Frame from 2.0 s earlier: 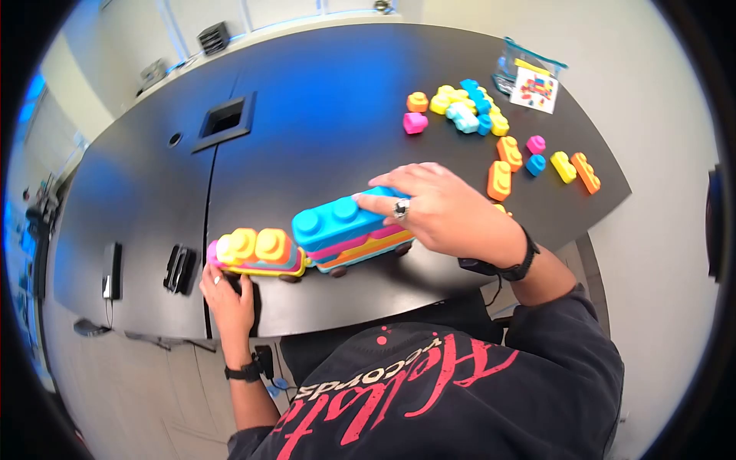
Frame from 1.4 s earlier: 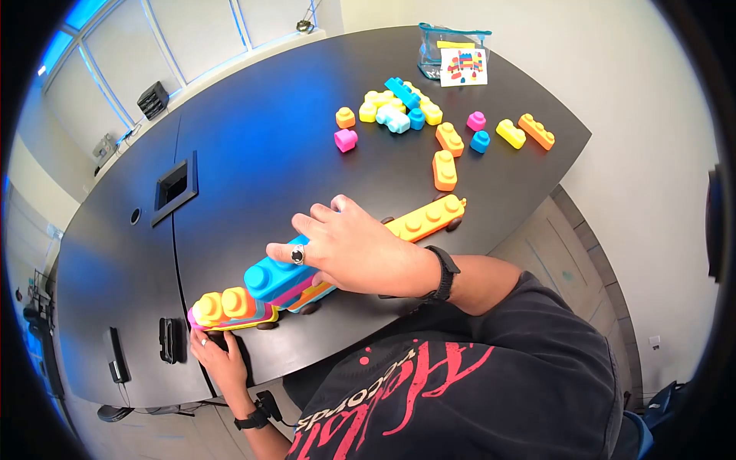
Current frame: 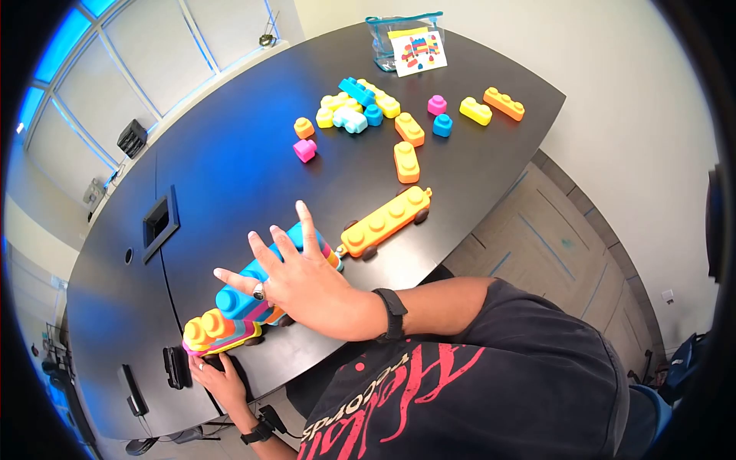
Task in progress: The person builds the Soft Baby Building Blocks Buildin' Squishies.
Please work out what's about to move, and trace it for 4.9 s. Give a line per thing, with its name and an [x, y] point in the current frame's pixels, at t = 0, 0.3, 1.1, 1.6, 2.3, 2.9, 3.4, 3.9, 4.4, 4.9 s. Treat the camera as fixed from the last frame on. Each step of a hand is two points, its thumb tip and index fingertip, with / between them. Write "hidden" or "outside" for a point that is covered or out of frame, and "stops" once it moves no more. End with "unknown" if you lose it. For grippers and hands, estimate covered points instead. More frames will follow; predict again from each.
orange single-stud block: [304, 128] [304, 128] [304, 128] [304, 128] [304, 128] [304, 128] [304, 128] [298, 134] [262, 110] [209, 297]
right hand: [269, 276]/[220, 264] [265, 295]/[213, 268] [288, 275]/[263, 258] [287, 277]/[253, 253] [400, 169]/[401, 141] [400, 170]/[386, 139] [329, 124]/[315, 71] [299, 125]/[291, 125] [254, 117]/[252, 101] [216, 311]/[189, 290]

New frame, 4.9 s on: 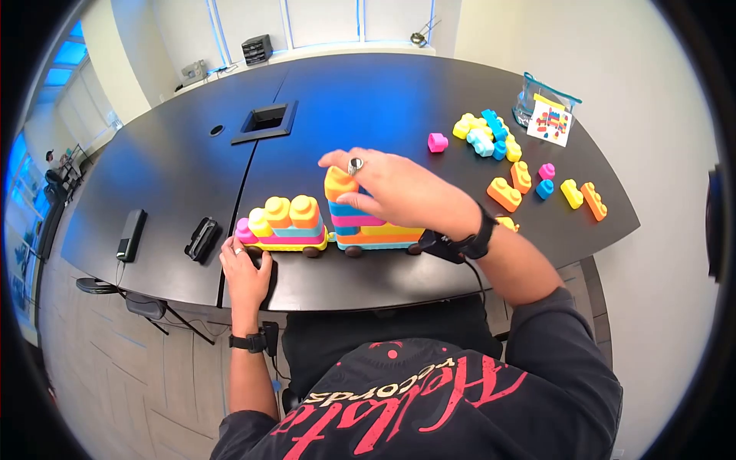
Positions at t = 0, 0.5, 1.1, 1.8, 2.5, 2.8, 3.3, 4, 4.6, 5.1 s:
orange wheeled wagon base: [504, 224] [504, 224] [482, 230] [476, 232] [471, 210] [470, 210] [465, 205] [481, 222] [469, 236] [475, 234]
right hand: [344, 197]/[331, 165] [349, 208]/[324, 158] [499, 228]/[528, 191] [497, 255]/[517, 219] [511, 236]/[515, 230] [517, 238]/[524, 228] [479, 215]/[488, 185] [505, 231]/[502, 207] [497, 245]/[489, 220] [516, 236]/[507, 218]

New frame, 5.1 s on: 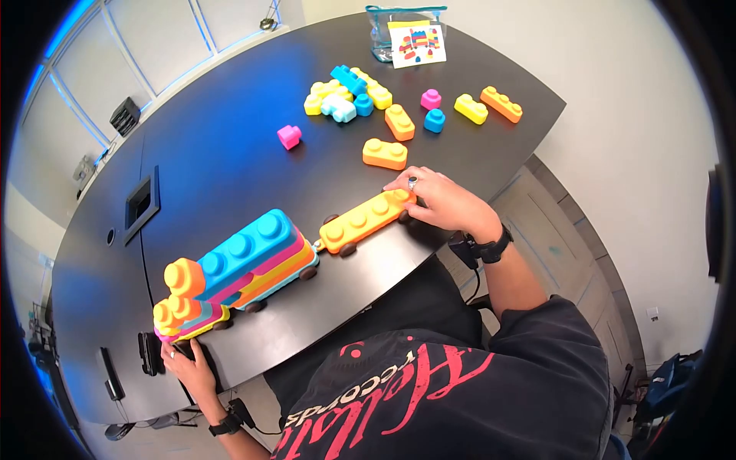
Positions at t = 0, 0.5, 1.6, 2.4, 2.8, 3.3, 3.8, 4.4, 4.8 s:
long yellow block: [375, 91] [375, 91] [375, 91] [375, 91] [375, 91] [375, 91] [367, 85] [400, 91] [397, 95]
right hand: [411, 204]/[391, 189] [420, 192]/[408, 180] [419, 188]/[418, 184] [423, 197]/[421, 161] [422, 197]/[420, 161] [403, 116]/[402, 98] [373, 99]/[380, 82] [411, 96]/[413, 83] [364, 79]/[371, 72]

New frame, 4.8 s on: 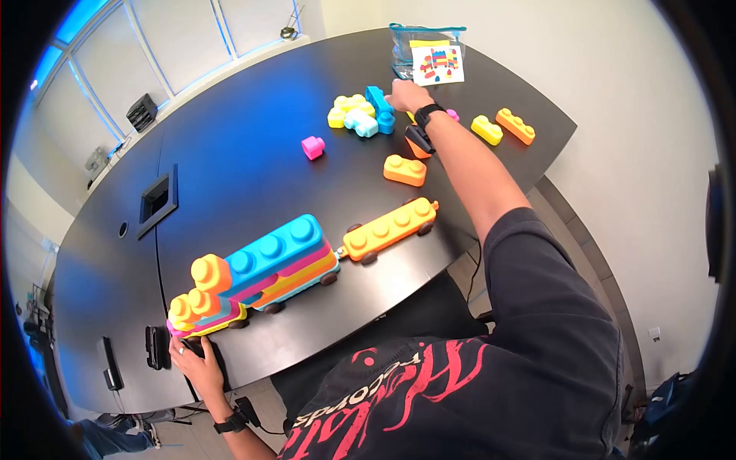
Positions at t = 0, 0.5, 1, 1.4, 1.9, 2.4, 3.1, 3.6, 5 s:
blue three-stud block: [379, 101] [365, 75] [375, 229] stops
right hand: [390, 97]/[396, 90] [376, 93]/[387, 70] [411, 220]/[378, 197] [410, 223]/[376, 200] [411, 226]/[370, 209] [409, 227]/[373, 206] [429, 132]/[416, 121] [402, 115]/[390, 111] [364, 110]/[353, 94]

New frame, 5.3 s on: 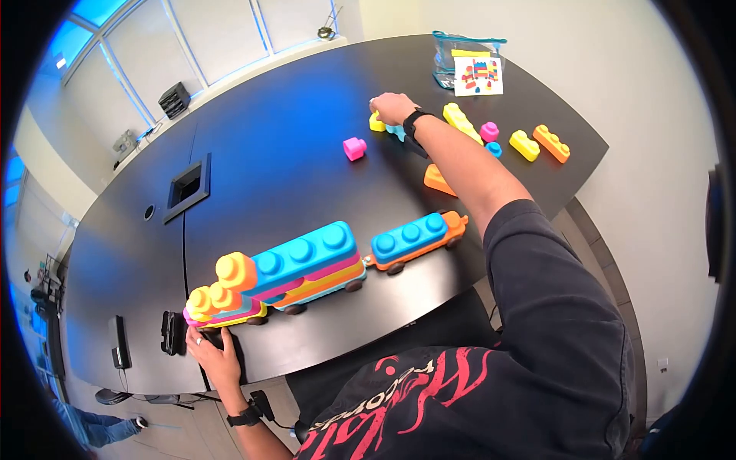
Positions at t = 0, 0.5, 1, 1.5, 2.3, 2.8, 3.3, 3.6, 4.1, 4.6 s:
orange two-stud block: [438, 179] [438, 179] [438, 179] [438, 179] [438, 179] [447, 176] [392, 234] stops
yellow single-stud block: [377, 122] [423, 149] [459, 220] stops
orange two-stud block: [463, 152] [463, 152] [463, 152] [463, 152] [463, 152] [463, 152] [463, 152] [463, 152] [463, 147] [456, 211]
right hand: [380, 114]/[376, 109] [433, 142]/[424, 127] [470, 219]/[459, 202] [463, 219]/[455, 204] [474, 177]/[468, 162] [454, 178]/[450, 160] [409, 241]/[381, 219] [407, 243]/[382, 217] [459, 159]/[465, 137] [476, 219]/[452, 191]

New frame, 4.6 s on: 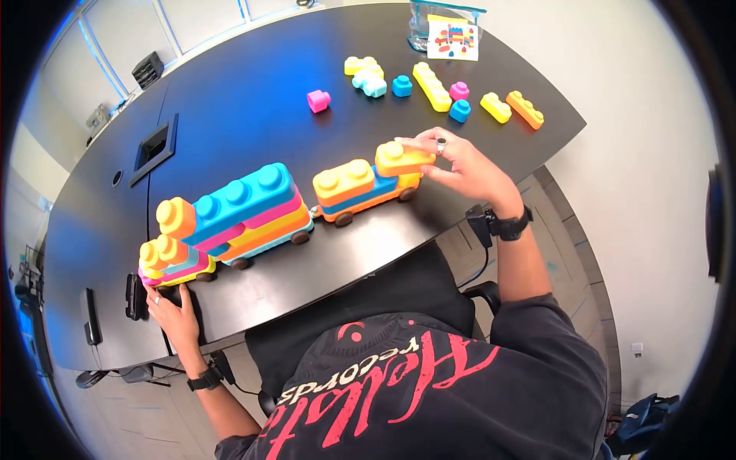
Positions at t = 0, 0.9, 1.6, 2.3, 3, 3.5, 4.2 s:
yellow two-stud block: [360, 67] [360, 67] [360, 67] [317, 143] [332, 185] [335, 175] [335, 175]
yellow single-stud block: hidden hidden hidden [369, 71] [369, 71] [369, 71] [370, 57]
right hand: [428, 167]/[401, 136] [401, 174]/[395, 145] [367, 55]/[364, 43] [323, 154]/[295, 132] [335, 202]/[305, 163] [334, 174]/[303, 138] [371, 58]/[369, 44]

